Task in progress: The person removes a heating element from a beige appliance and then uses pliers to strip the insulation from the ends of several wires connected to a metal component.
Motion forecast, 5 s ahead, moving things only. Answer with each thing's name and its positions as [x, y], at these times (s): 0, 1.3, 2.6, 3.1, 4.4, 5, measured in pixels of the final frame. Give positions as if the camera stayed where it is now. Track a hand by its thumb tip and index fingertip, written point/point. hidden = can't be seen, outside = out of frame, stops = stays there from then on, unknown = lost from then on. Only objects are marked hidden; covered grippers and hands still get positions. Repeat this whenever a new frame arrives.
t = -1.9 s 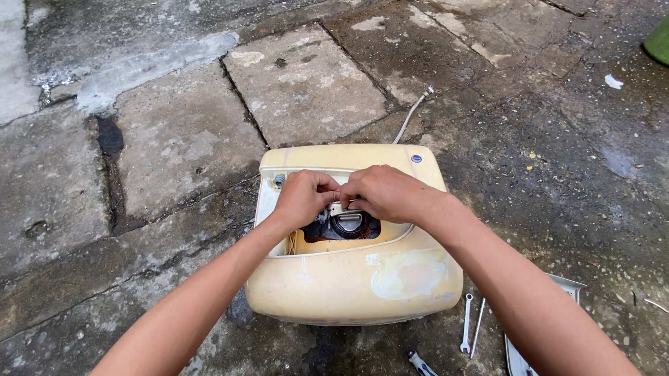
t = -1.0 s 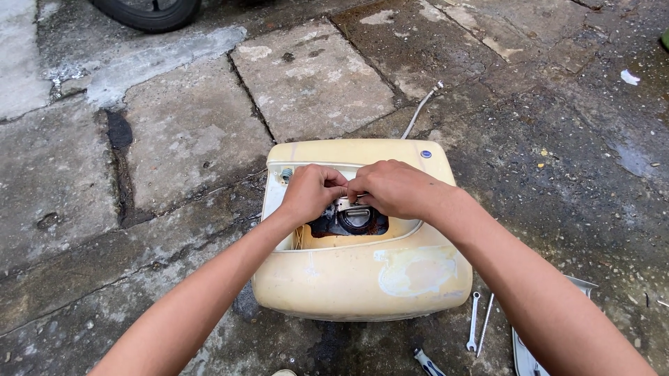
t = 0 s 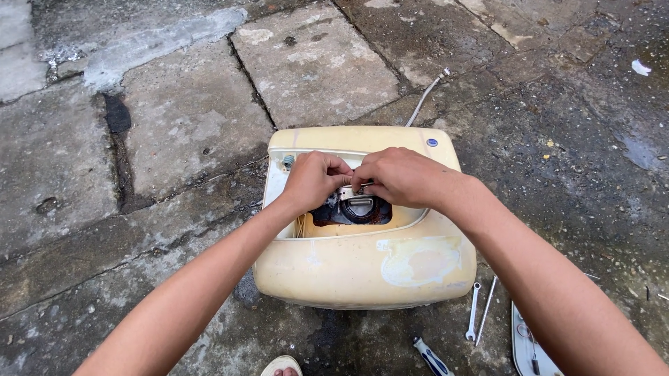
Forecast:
beige water heater: [365, 220] [365, 220] [365, 220] [365, 220] [382, 214] [363, 211]
small metal bracket: [352, 192] [355, 190] [571, 267] [570, 273] hidden hidden
metal heating element: [360, 205] [359, 204] [364, 193] [373, 190] [382, 199] [368, 197]
left hand: [351, 180]/[352, 177] [353, 180]/[355, 176] [362, 179]/[358, 179] [376, 175]/[371, 172] [377, 182]/[376, 181] [365, 181]/[364, 180]
right hand: [366, 190]/[358, 188] [374, 198]/[376, 196] [585, 293]/[589, 290] [579, 283]/[579, 281] [430, 301]/[442, 232] [434, 201]/[467, 146]

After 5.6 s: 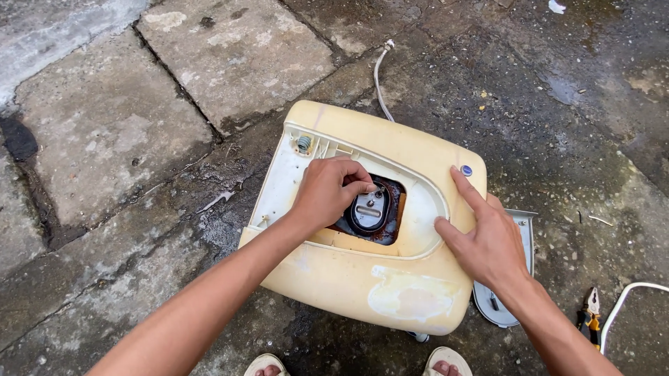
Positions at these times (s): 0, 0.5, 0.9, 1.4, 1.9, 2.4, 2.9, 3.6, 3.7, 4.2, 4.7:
beige water heater: [368, 216] [357, 224] [377, 232] stops
metal heating element: [369, 207] [352, 214] [376, 225] [375, 219] [370, 221] [383, 220] hidden hidden hidden hidden hidden
black rubber gasket: [368, 210] [368, 210] [368, 210] [368, 210] [368, 210] [381, 229] hidden hidden hidden hidden hidden
left hand: [370, 186]/[370, 184] [341, 196]/[339, 197] [373, 204]/[373, 201] [373, 196]/[374, 195] [368, 195]/[371, 197] [367, 225]/[367, 217] [377, 215]/[378, 219] [380, 213]/[381, 220] [384, 214]/[387, 221] [380, 212]/[382, 219] [383, 216]/[387, 210]
right hand: [443, 224]/[452, 171] [411, 186]/[396, 144] [453, 230]/[453, 181] [417, 219]/[412, 206] [381, 216]/[380, 213] [391, 202]/[395, 207] [395, 197]/[394, 208] [394, 193]/[383, 203] [393, 189]/[382, 200] [396, 197]/[381, 204] [409, 179]/[400, 170]

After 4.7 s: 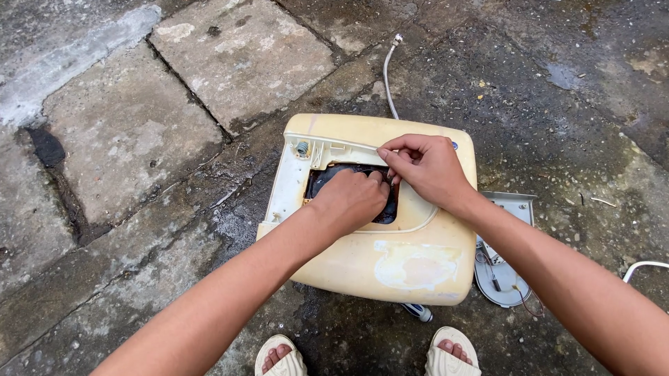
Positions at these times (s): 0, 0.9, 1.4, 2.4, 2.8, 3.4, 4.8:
metal heating element: hidden [369, 195] [363, 193] [359, 195] [361, 198] [363, 190] [361, 177]
black rubber gasket: hidden [367, 200] [362, 195] [352, 187] [351, 191] [350, 182] [405, 180]
left hand: [370, 194]/[375, 190] [352, 193]/[367, 192] [338, 188]/[355, 182] [342, 167]/[340, 159] [352, 175]/[340, 163] [349, 163]/[343, 150] [357, 163]/[341, 165]
right hand: [387, 156]/[379, 149] [384, 163]/[376, 151] [365, 174]/[345, 166] [360, 182]/[345, 168] [363, 188]/[350, 181] [365, 175]/[354, 167] [390, 160]/[381, 158]

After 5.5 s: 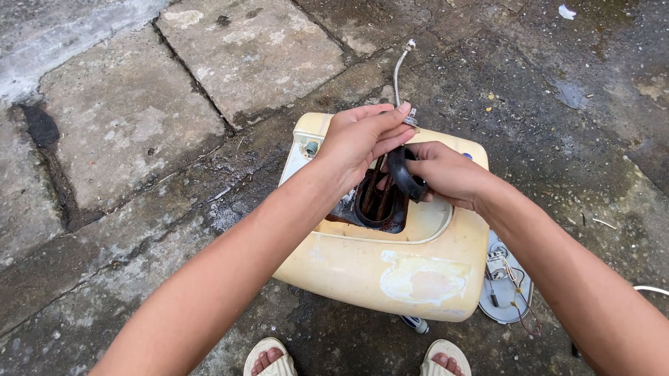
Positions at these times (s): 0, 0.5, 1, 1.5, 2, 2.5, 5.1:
metal heating element: [385, 162] [394, 144] [369, 161] stops
black rubber gasket: [407, 174] [416, 148] [372, 196] [423, 187] [431, 221] [453, 177] hidden
left hand: [409, 105]/[395, 113] [408, 54]/[386, 88] [346, 169]/[340, 164] [319, 161]/[314, 163] [308, 131]/[298, 147] [311, 146]/[313, 110] unknown
right hand: [388, 164]/[388, 177] [399, 141]/[390, 149] [379, 183]/[382, 178] [428, 184]/[414, 178] [444, 206]/[439, 204] [465, 196]/[467, 182] unknown

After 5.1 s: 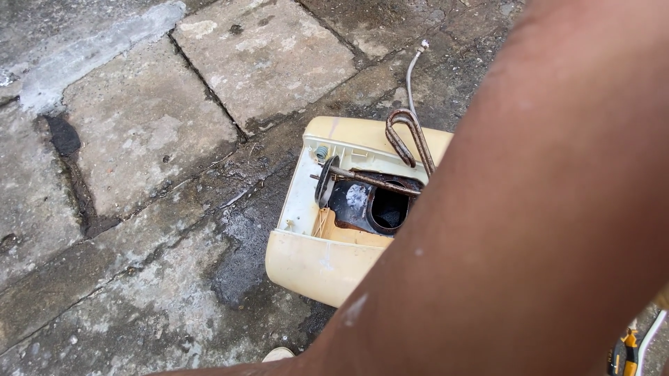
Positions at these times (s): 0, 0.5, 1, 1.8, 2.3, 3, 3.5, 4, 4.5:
beige water heater: [366, 214] [366, 214] [366, 214] [414, 228] [381, 216] [264, 226] stops
white electrical cable: [648, 336] [648, 336] [648, 336] [648, 336] [648, 336] [648, 336] [627, 271] outside [554, 298]

